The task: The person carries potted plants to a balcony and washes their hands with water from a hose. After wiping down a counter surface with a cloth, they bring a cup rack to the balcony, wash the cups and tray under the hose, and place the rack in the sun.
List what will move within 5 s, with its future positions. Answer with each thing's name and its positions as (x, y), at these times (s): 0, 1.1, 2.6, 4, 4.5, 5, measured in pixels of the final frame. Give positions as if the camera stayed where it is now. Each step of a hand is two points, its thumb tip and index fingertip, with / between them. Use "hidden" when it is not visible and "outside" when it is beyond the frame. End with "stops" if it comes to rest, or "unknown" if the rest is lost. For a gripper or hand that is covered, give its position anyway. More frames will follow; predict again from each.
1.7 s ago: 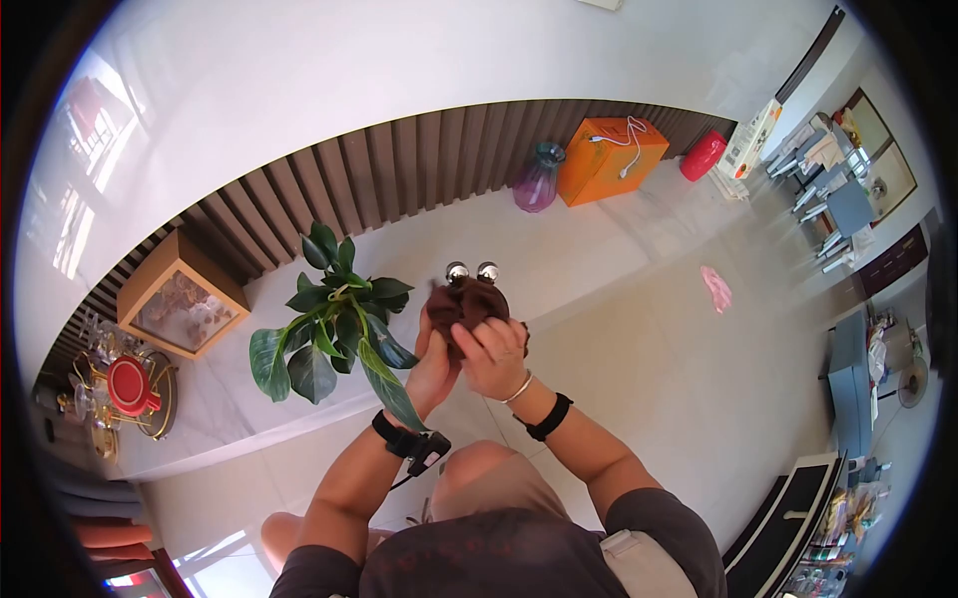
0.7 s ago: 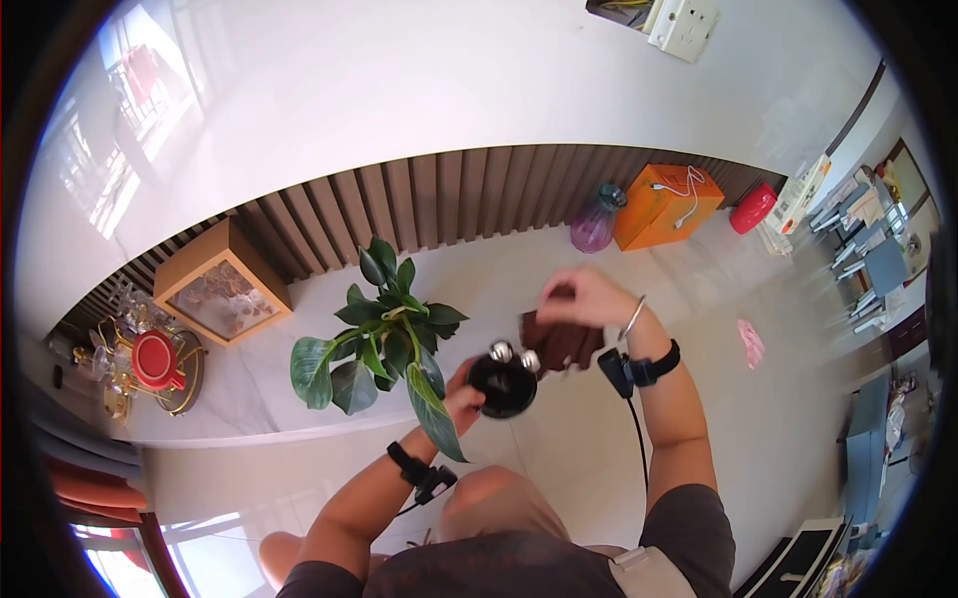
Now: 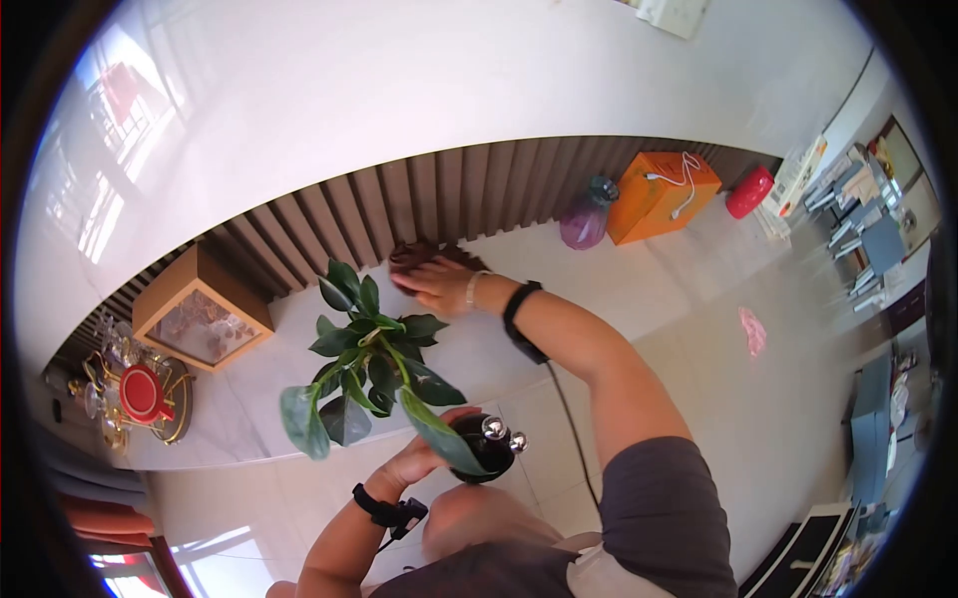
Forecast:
brown cloth: (427, 265) (563, 367) (524, 374) (145, 327) (174, 452) (318, 347)
black bowl ornament with two silver balls: (482, 447) (505, 327) (439, 271) stops
wooden shadow box frame: (202, 311) (202, 311) (202, 311) (202, 311) (202, 311) (186, 401)
left hand: (463, 452)/(479, 409) (481, 432)/(487, 406) (250, 439)/(255, 430) (227, 472)/(232, 470) (200, 381)/(150, 365) (186, 439)/(161, 419)
right hand: (423, 293)/(405, 273) (519, 312)/(526, 296) (510, 358)/(518, 340) (126, 337)/(110, 326) (182, 454)/(158, 441) (310, 353)/(323, 319)

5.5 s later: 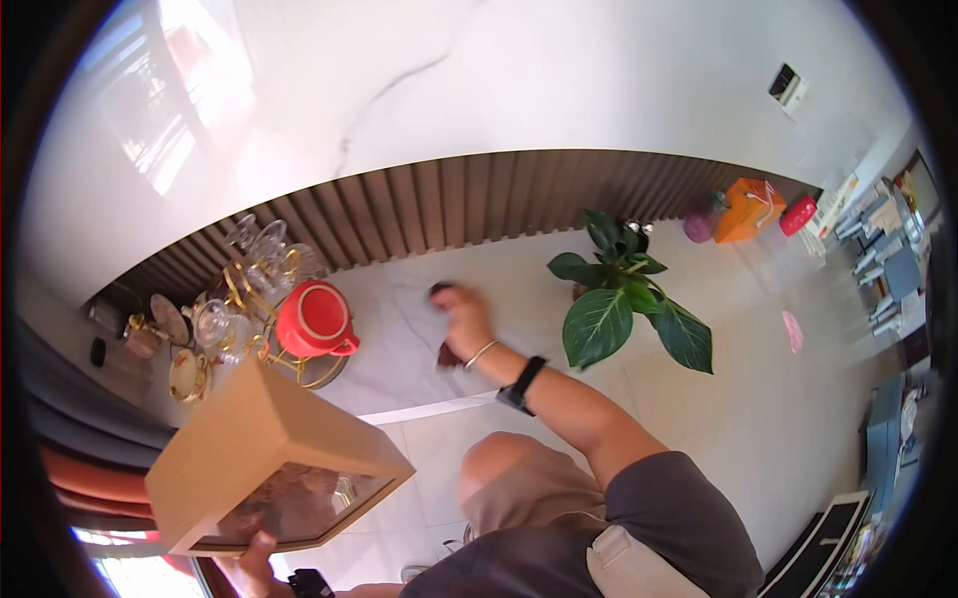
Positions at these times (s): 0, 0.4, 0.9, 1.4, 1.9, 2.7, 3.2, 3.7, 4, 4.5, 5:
brown cloth: (446, 321) (386, 293) (341, 391) (576, 375) (492, 275) (620, 453) (574, 423) (547, 424) (537, 425) (501, 392) (489, 358)
wooden shadow box frame: (277, 466) (234, 500) (222, 510) (339, 423) (341, 409) (448, 287) (461, 231) (467, 225) stops
left hand: (262, 533)/(220, 490) (237, 558)/(199, 529) (237, 578)/(208, 552) (332, 485)/(313, 468) (300, 481)/(270, 436) (438, 325)/(408, 292) (438, 250)/(414, 225) (467, 331)/(432, 294) (206, 334)/(213, 322) (165, 330)/(160, 316) (176, 324)/(171, 311)
right hand: (456, 302)/(448, 288) (391, 306)/(389, 277) (367, 418)/(342, 400) (584, 389)/(574, 364) (493, 279)/(519, 247) (605, 437)/(599, 434) (582, 410)/(571, 407) (543, 411)/(528, 417) (535, 408)/(531, 405) (514, 359)/(513, 362) (546, 285)/(499, 302)

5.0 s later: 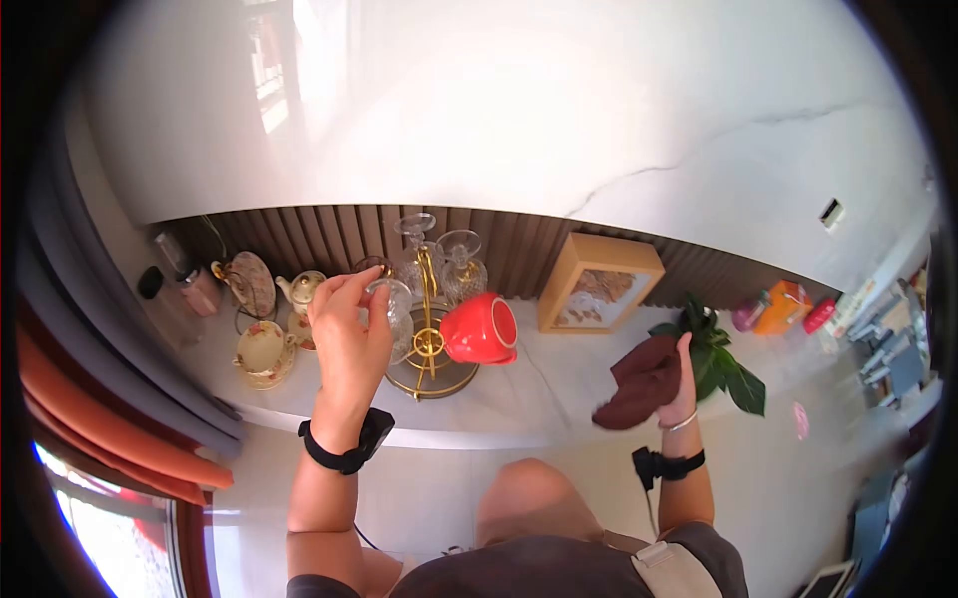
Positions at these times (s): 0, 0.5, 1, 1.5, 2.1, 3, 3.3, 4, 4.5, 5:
brown cloth: (641, 383) (615, 382) (625, 406) (544, 325) (431, 373) (323, 401) (528, 402) (398, 381) (579, 402) (380, 324)
gold cup rack with glasses and red mug: (434, 314) (443, 312) (440, 328) (332, 389) (170, 507) (208, 553) (225, 539) (237, 547) (236, 535) (243, 540)
left hand: (381, 285)/(378, 269) (443, 249)/(422, 243) (422, 259)/(425, 253) (232, 296)/(250, 267) unknown
right hand: (691, 334)/(658, 341) (645, 369)/(624, 359) (653, 390)/(632, 378) (534, 318)/(539, 299) (413, 380)/(418, 348) (337, 427)/(312, 412) (530, 431)/(517, 397) (394, 399)/(373, 379) (569, 413)/(562, 383) (361, 327)/(357, 304)

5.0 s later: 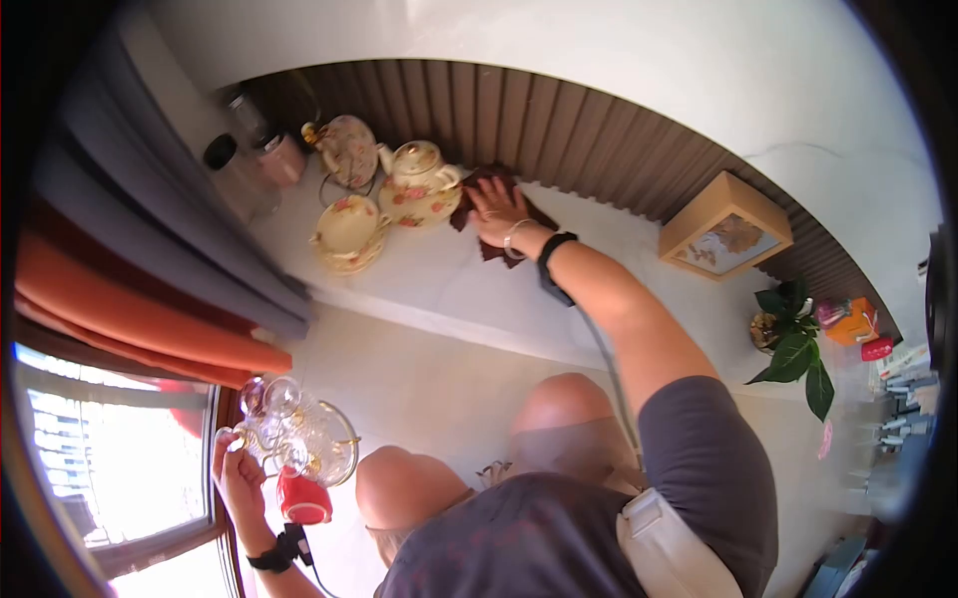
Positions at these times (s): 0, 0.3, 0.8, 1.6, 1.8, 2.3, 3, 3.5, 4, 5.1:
brown cloth: (497, 212) (437, 310) (667, 361) hidden hidden hidden outside hidden hidden hidden
gold cup rack with glasses and red mug: (296, 443) (280, 444) (284, 415) (116, 483) hidden hidden hidden hidden hidden hidden
left hand: (238, 444)/(234, 434) (234, 438)/(232, 430) (234, 415)/(233, 405) (96, 495)/(91, 476) unknown
right hand: (475, 213)/(473, 187) (449, 325)/(427, 311) (673, 377)/(656, 362) (660, 449)/(659, 420) (635, 467)/(630, 433) (469, 554)/(469, 519) outside unknown

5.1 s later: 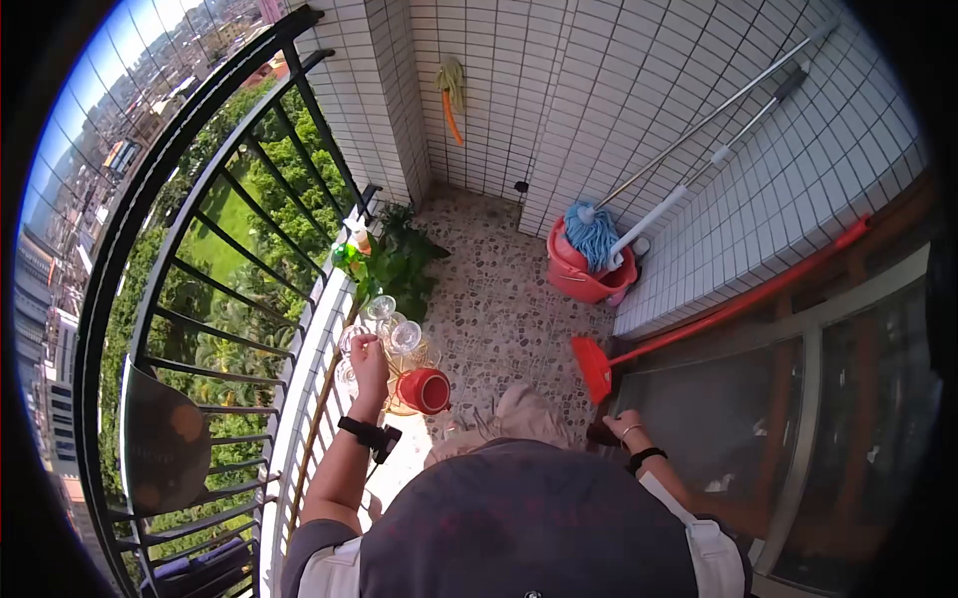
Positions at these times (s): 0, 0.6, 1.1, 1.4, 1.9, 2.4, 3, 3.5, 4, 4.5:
brown cloth: (603, 434) (499, 90) (435, 66) (435, 70) (455, 83) (499, 200) (503, 207) hidden hidden hidden
gold cup rack with glasses and red mug: (398, 359) (447, 141) (435, 124) (434, 127) (449, 152) (473, 178) (483, 190) (480, 185) (480, 191) (479, 183)
left hand: (376, 339)/(376, 335) (433, 159)/(432, 156) (445, 140)/(443, 138) (443, 140)/(442, 139) (455, 161)/(454, 162) (474, 186)/(476, 185) (488, 193)/(491, 194) (479, 179)/(482, 180) (476, 178)/(479, 178) (477, 172)/(480, 171)
right hand: (605, 417)/(618, 416) (499, 88)/(500, 93) (435, 68)/(445, 54) (444, 72)/(444, 57) (467, 89)/(469, 86) (502, 208)/(506, 209) (501, 189)/(498, 189) (460, 95)/(463, 95) (447, 72)/(451, 74) (483, 109)/(467, 109)

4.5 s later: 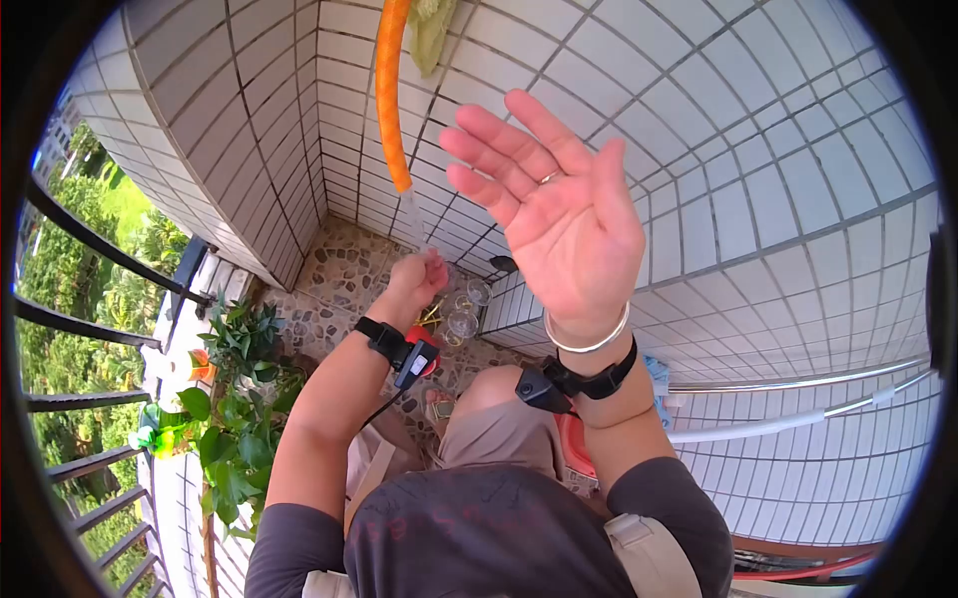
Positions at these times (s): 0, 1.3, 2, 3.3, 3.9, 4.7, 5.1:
gold cup rack with glasses and red mug: (443, 318) (426, 325) (426, 325) (426, 325) (417, 328) (431, 319) (429, 316)
left hand: (432, 249)/(437, 246) (417, 293)/(399, 271) (445, 237)/(438, 224) (424, 290)/(414, 255) (390, 308)/(394, 302) (415, 298)/(418, 263) (404, 315)/(403, 287)
right hand: (621, 126)/(510, 87) (421, 240)/(416, 238) (421, 222)/(430, 216) (398, 253)/(411, 239) (392, 283)/(406, 273) (439, 286)/(433, 277) (435, 299)/(415, 287)

